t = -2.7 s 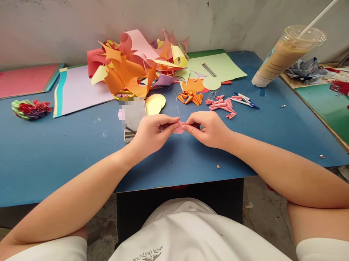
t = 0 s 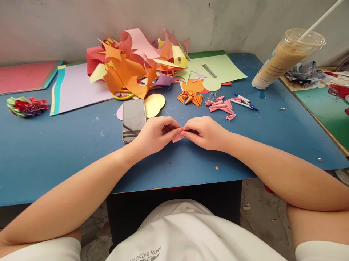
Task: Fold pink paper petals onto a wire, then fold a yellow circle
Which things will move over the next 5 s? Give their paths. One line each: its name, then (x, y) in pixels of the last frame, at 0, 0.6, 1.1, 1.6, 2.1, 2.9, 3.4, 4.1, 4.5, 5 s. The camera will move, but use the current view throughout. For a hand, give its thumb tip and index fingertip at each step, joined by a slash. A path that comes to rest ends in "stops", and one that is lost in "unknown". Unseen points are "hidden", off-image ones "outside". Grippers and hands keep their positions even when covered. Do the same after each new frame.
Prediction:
thin metal wire: hidden hidden hidden hidden hidden (175, 115) (190, 135) (191, 135) (191, 135) (191, 132)
right hand: (183, 133)/(187, 139) (184, 132)/(190, 139) (182, 135)/(188, 139) (182, 134)/(190, 139) (181, 138)/(193, 141) (181, 140)/(192, 145) (181, 133)/(183, 137) (181, 135)/(183, 138) (181, 134)/(185, 138) (181, 130)/(186, 136)

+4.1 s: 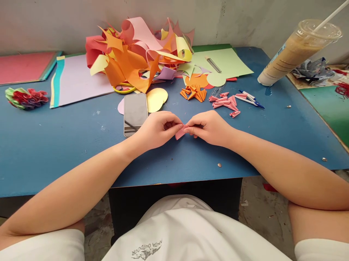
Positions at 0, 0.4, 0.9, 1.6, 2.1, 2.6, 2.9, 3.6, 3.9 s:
thin metal wire: (194, 130) (194, 131) (194, 127) hidden hidden (174, 110) (172, 108) hidden hidden
left hand: (184, 127)/(182, 132) (185, 127)/(183, 133) (186, 123)/(182, 127) (186, 128)/(182, 130) (183, 125)/(181, 128) (187, 125)/(180, 130) (187, 124)/(183, 129) (190, 123)/(184, 127) (181, 109)/(182, 127)

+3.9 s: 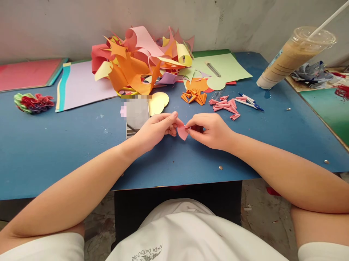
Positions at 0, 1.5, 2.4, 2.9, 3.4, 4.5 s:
pink paper petal: (183, 132) (182, 130) (185, 125) (186, 127) (194, 145) (182, 123)
thin metal wire: hidden hidden hidden (177, 117) (188, 120) (189, 124)
left hand: (182, 112)/(183, 130) (189, 122)/(187, 129) (187, 130)/(185, 119) (188, 130)/(175, 93) (194, 145)/(182, 97) (191, 134)/(180, 118)
right hand: (188, 130)/(189, 134) (186, 128)/(186, 132) (185, 127)/(189, 127) (188, 123)/(190, 126) (183, 131)/(187, 134) (190, 121)/(194, 120)

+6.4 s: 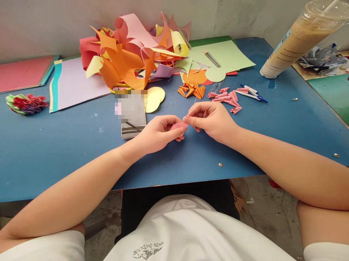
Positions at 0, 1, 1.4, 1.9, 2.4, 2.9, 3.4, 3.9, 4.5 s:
pink paper petal: (179, 128) (176, 125) (178, 128) (177, 126) (176, 127) (179, 130) (176, 122) stops
left hand: (193, 129)/(184, 135) (186, 127)/(181, 132) (185, 126)/(180, 131) (188, 131)/(180, 133) (187, 133)/(178, 133) (185, 124)/(182, 128) (189, 128)/(178, 124) (187, 129)/(175, 124) (188, 128)/(171, 128)
right hand: (180, 123)/(189, 121) (179, 123)/(182, 127) (182, 122)/(183, 126) (177, 125)/(184, 127) (180, 129)/(181, 130) (177, 127)/(187, 128) (178, 122)/(188, 126) (180, 123)/(184, 127) (177, 122)/(179, 127)

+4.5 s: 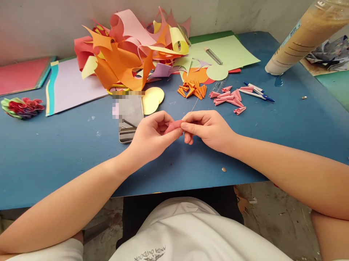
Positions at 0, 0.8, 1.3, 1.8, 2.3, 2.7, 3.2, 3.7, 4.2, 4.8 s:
pink paper petal: (174, 126) (175, 127) (175, 127) (175, 129) (175, 127) (175, 127) (177, 129) (178, 129) (178, 130) (178, 134)
thin metal wire: (193, 108) (187, 108) (186, 109) (187, 108) (189, 107) (186, 108) stops
left hand: (189, 132)/(171, 132) (183, 130)/(179, 135) (187, 130)/(181, 136) (185, 132)/(174, 141) (181, 130)/(176, 137) (182, 129)/(176, 138) (183, 129)/(181, 136) (186, 127)/(181, 135) (185, 127)/(182, 136) (186, 130)/(182, 138)
right hand: (177, 126)/(180, 130) (177, 131)/(183, 130) (177, 129)/(184, 129) (178, 129)/(183, 132) (180, 127)/(181, 130) (180, 126)/(179, 130) (178, 125)/(182, 129) (178, 124)/(187, 127) (178, 129)/(190, 128) (179, 128)/(193, 129)

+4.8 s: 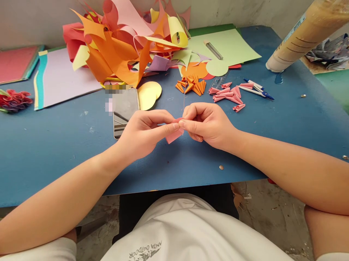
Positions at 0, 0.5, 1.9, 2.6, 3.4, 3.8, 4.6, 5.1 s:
pink paper petal: (175, 131) (174, 125) (174, 124) (175, 125) (173, 126) (173, 119) stops
thin metal wire: (184, 107) (184, 106) (189, 106) (190, 102) (193, 108) (200, 99) (202, 98) (194, 104)
left hand: (183, 127)/(179, 135) (190, 130)/(181, 132) (181, 129)/(177, 135) (185, 130)/(179, 134) (179, 132)/(176, 133) (183, 126)/(169, 120) (186, 126)/(167, 123) (189, 130)/(169, 123)
right hand: (176, 125)/(190, 126) (176, 125)/(190, 125) (175, 129)/(184, 130) (176, 130)/(191, 130) (178, 127)/(177, 131) (177, 124)/(181, 122) (178, 126)/(184, 124) (181, 125)/(178, 124)

